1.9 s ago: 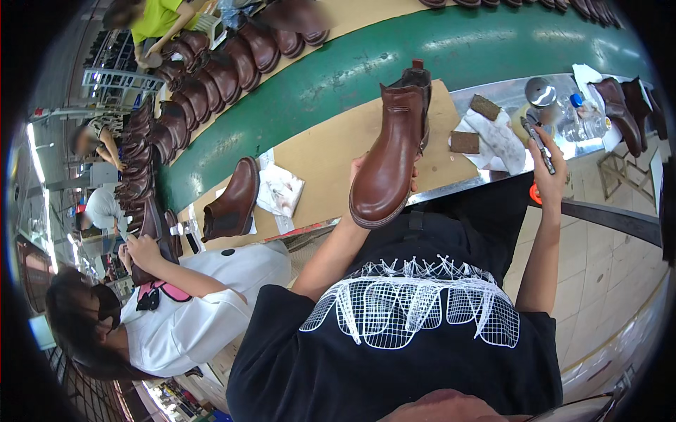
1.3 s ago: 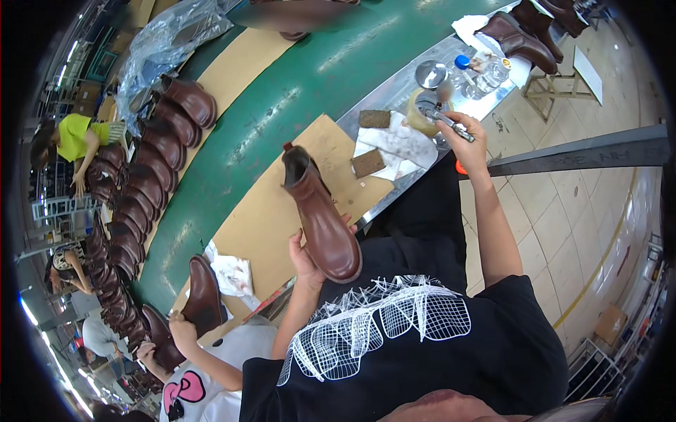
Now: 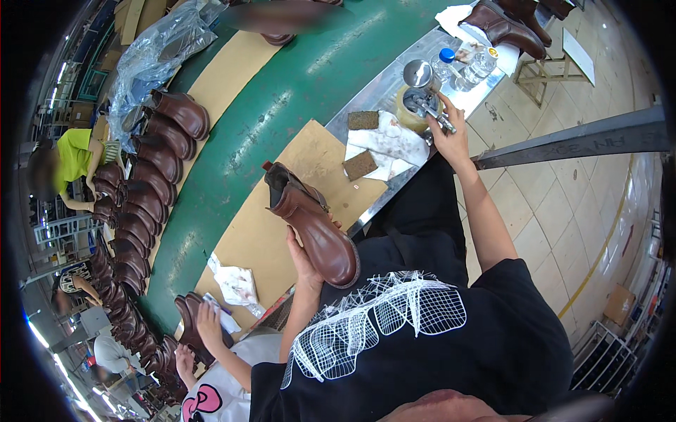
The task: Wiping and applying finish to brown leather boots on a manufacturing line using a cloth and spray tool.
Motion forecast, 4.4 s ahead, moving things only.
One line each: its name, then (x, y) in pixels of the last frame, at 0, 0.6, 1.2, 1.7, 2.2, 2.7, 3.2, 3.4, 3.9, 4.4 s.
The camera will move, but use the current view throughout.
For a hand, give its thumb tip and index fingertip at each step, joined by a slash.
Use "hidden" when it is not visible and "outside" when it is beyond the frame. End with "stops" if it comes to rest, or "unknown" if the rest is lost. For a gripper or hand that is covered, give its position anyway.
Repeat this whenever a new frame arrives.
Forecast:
brown leather ankle boot: (315, 229) (316, 222) (316, 223) (304, 274) (322, 294) (314, 283) (350, 196) stops
metal spray gun with cup: (425, 100) (494, 125) stops
stained white wiping cloth: hidden hidden hidden (435, 70) (463, 89) (469, 94) (461, 40) (390, 135) (379, 163) (373, 177)
clear plastic bottle with blue cap: (445, 68) (445, 68) (445, 68) (445, 68) (445, 68) (445, 68) (445, 68) (445, 68) (445, 68) (474, 95)
left hand: (284, 228)/(321, 212) (286, 220)/(326, 208) (273, 220)/(315, 216) (278, 271)/(304, 264) (290, 291)/(324, 279) (280, 277)/(316, 272) (297, 234)/(295, 232) (398, 211)/(373, 147) (360, 156)/(375, 157) (353, 168)/(366, 165)
right hand: (428, 119)/(441, 95) (455, 95)/(469, 80) (457, 85)/(467, 76) (443, 76)/(442, 69) (450, 84)/(449, 79) (469, 95)/(473, 85) (459, 25)/(457, 21) (395, 116)/(402, 111) (485, 129)/(490, 112) (467, 109)/(485, 87)

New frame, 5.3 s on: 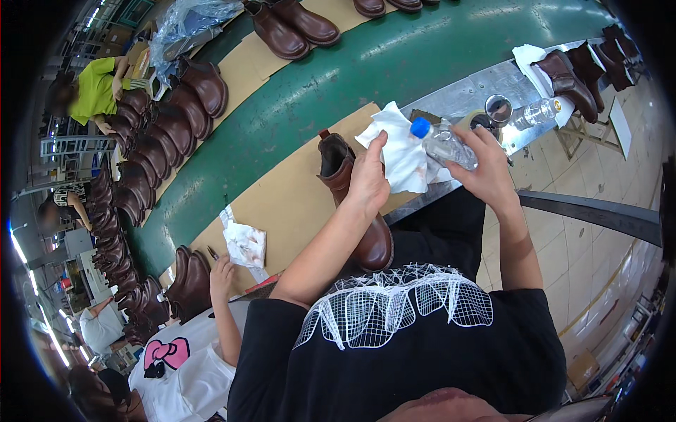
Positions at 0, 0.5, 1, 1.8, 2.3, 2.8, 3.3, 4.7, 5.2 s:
brown leather ankle boot: (349, 195) (349, 195) (349, 195) (349, 195) (349, 195) (349, 195) (360, 204) (361, 237) (347, 249)
stained white wiping cloth: (399, 150) (401, 151) (405, 155) (407, 155) (416, 169) (423, 188) (417, 190) (388, 207) (382, 210)
clear plastic bottle with blue cap: (446, 145) (434, 146) (445, 90) (444, 103) stops
left hand: (384, 132)/(396, 131) (387, 131)/(399, 130) (383, 139)/(396, 135) (393, 139)/(401, 136) (408, 147)/(425, 148) (408, 167)/(425, 167) (327, 196)/(351, 197) (333, 174)/(349, 176) (329, 186)/(343, 194)
right hand: (454, 165)/(457, 131) (451, 161)/(447, 131) (439, 98)/(458, 77) (432, 155)/(430, 141) (425, 168)/(427, 134) (424, 164)/(410, 154) (413, 169)/(408, 160) (376, 187)/(373, 179) (367, 202)/(365, 191)

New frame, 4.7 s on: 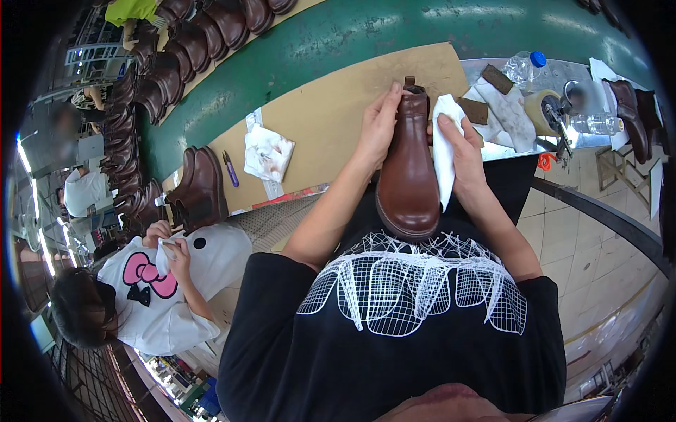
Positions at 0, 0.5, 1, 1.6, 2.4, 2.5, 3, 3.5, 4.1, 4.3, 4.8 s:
brown leather ankle boot: (408, 169) (391, 176) (392, 174) (393, 177) (393, 176) (393, 175) (392, 174) (390, 176) (390, 174) (392, 176) (396, 176)
stained white wiping cloth: (445, 146) (441, 144) (436, 142) (441, 143) (432, 140) (427, 138) (422, 137) (427, 135) (425, 140) (420, 132) (429, 122)
left hand: (396, 90)/(410, 100) (390, 101)/(402, 115) (382, 87)/(405, 108) (382, 86)/(407, 120) (379, 84)/(409, 116) (377, 84)/(409, 112) (369, 82)/(409, 110) (356, 83)/(408, 111) (348, 88)/(407, 114) (347, 93)/(411, 110) (345, 88)/(418, 114)
right hand: (440, 119)/(436, 112) (429, 129)/(428, 118) (419, 136)/(422, 121) (426, 125)/(428, 112) (420, 136)/(424, 124) (415, 137)/(420, 124) (411, 132)/(419, 119) (412, 134)/(417, 119) (414, 137)/(418, 123) (409, 123)/(414, 111) (422, 121)/(421, 107)

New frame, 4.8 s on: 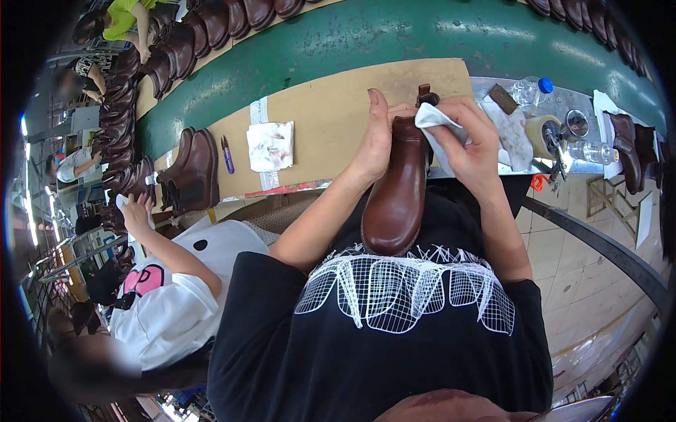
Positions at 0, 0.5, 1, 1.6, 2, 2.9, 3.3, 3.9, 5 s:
brown leather ankle boot: (398, 179) (396, 179) (397, 176) (403, 178) (394, 177) (399, 166) (404, 172) stops
stained white wiping cloth: (438, 132) (436, 132) (438, 127) (446, 128) (444, 138) (452, 147) (450, 136) (461, 144) (452, 150)
left hand: (362, 89)/(426, 123) (357, 88)/(424, 120) (360, 89)/(421, 123) (364, 105)/(411, 114) (381, 151)/(401, 156) (382, 141)/(416, 153) (390, 146)/(420, 165) (386, 143)/(412, 153) (383, 147)/(407, 156)
right hand: (432, 130)/(433, 117) (428, 131)/(430, 118) (432, 125)/(435, 115) (440, 120)/(442, 110) (441, 127)/(441, 114) (442, 139)/(447, 127) (445, 127)/(452, 117) (450, 137)/(461, 132) (440, 135)/(450, 131)

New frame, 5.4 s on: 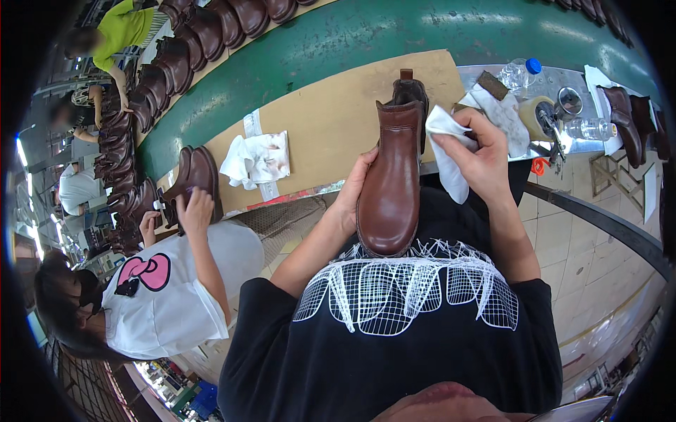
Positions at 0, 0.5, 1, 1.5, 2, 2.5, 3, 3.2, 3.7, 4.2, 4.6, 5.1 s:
brown leather ankle boot: (393, 169) (394, 168) (392, 152) (388, 133) (384, 143) (383, 122) (360, 99) (350, 90) (355, 93) (360, 95) (366, 103) (364, 105)
metal spray gun with cup: (557, 118) (557, 118) (557, 118) (557, 118) (555, 117) (616, 156) (577, 132) (551, 134) (539, 128) (550, 128) (544, 135) (544, 143)
stained white wiping cloth: (449, 148) (462, 113) stops
left hand: (370, 149)/(404, 160) (382, 148)/(417, 168) (370, 142)/(397, 144) (351, 125)/(390, 126) (357, 131)/(395, 128) (354, 114)/(386, 109) (328, 95)/(361, 82) (315, 92)/(345, 76) (315, 92)/(346, 75) (322, 94)/(353, 79) (339, 98)/(380, 89) (338, 99)/(382, 93)
right hand: (437, 139)/(445, 132) (451, 100)/(457, 91) (499, 103)/(503, 86) (548, 165)/(555, 163) (550, 145)/(555, 142) (600, 178)/(604, 167) (555, 176)/(547, 125) (524, 179)/(513, 132) (508, 168)/(506, 127) (516, 166)/(514, 131) (510, 173)/(512, 135) (512, 182)/(515, 146)

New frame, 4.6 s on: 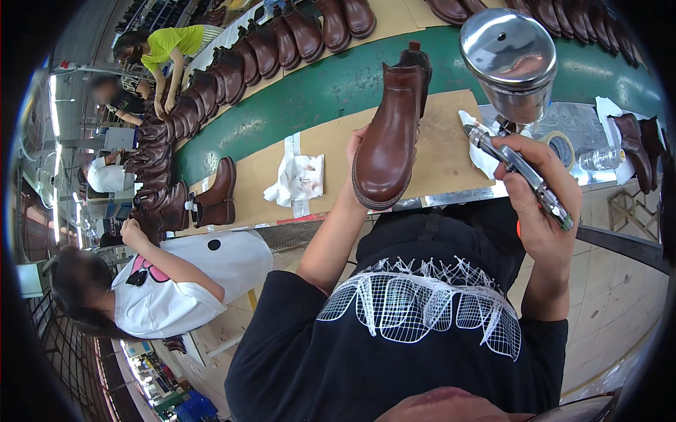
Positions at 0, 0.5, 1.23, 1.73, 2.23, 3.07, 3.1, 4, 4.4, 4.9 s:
brown leather ankle boot: (392, 129) (390, 130) (392, 131) (396, 128) (398, 127) (404, 94) (404, 88) outside stops
metal spray gun with cup: (511, 129) (511, 134) (512, 145) (519, 135) (518, 137) (570, 118) (571, 109) (589, 90) (586, 103) (571, 93)
left hand: (370, 125)/(405, 120) (369, 126)/(407, 123) (370, 125)/(408, 125) (370, 127)/(401, 122) (367, 126)/(396, 117) (380, 95)/(400, 93) (381, 91)/(401, 89) (483, 25)/(495, 46) (384, 42)/(392, 46) (475, 19)/(481, 40)
right hand: (502, 175)/(503, 145) (504, 183)/(506, 155) (505, 193)/(507, 167) (510, 181)/(513, 153) (511, 179)/(514, 154) (557, 165)/(551, 147) (559, 163)/(552, 146) (589, 158)/(578, 156) (583, 167)/(573, 160) (574, 159)/(566, 152)

